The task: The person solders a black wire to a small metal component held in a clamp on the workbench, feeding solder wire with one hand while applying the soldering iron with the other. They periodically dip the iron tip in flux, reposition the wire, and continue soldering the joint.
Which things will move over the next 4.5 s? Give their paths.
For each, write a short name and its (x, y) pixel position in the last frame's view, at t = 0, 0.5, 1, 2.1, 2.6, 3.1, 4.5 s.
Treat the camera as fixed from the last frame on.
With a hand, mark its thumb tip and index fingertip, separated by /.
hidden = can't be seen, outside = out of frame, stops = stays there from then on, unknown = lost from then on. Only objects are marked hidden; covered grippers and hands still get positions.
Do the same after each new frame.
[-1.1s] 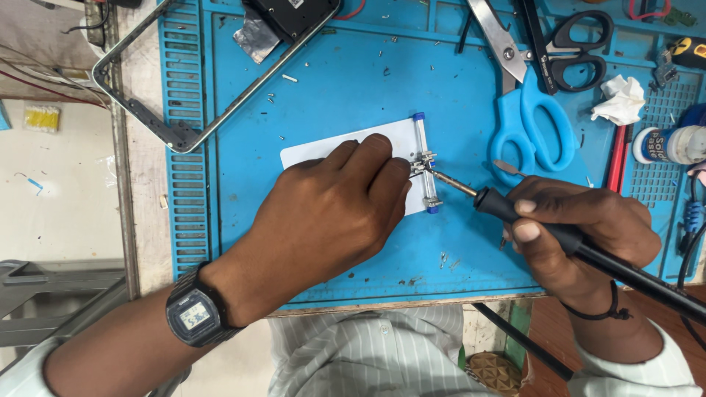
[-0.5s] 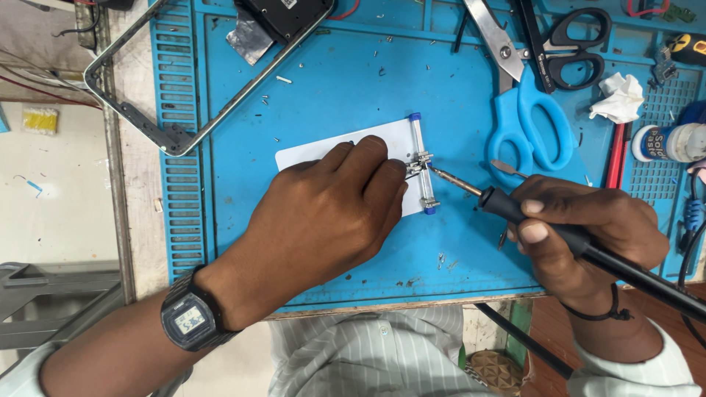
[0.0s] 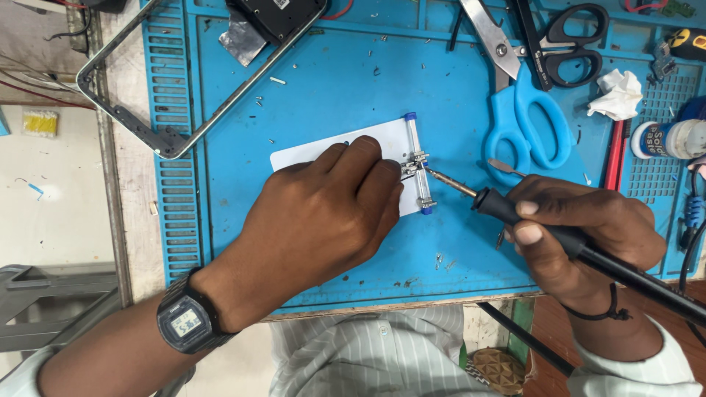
right hand: (525, 216)/(541, 208) (519, 218)/(537, 212) (514, 222)/(534, 215) (519, 221)/(538, 217) (508, 222)/(530, 218) (514, 224)/(537, 220) (529, 228)/(542, 214)

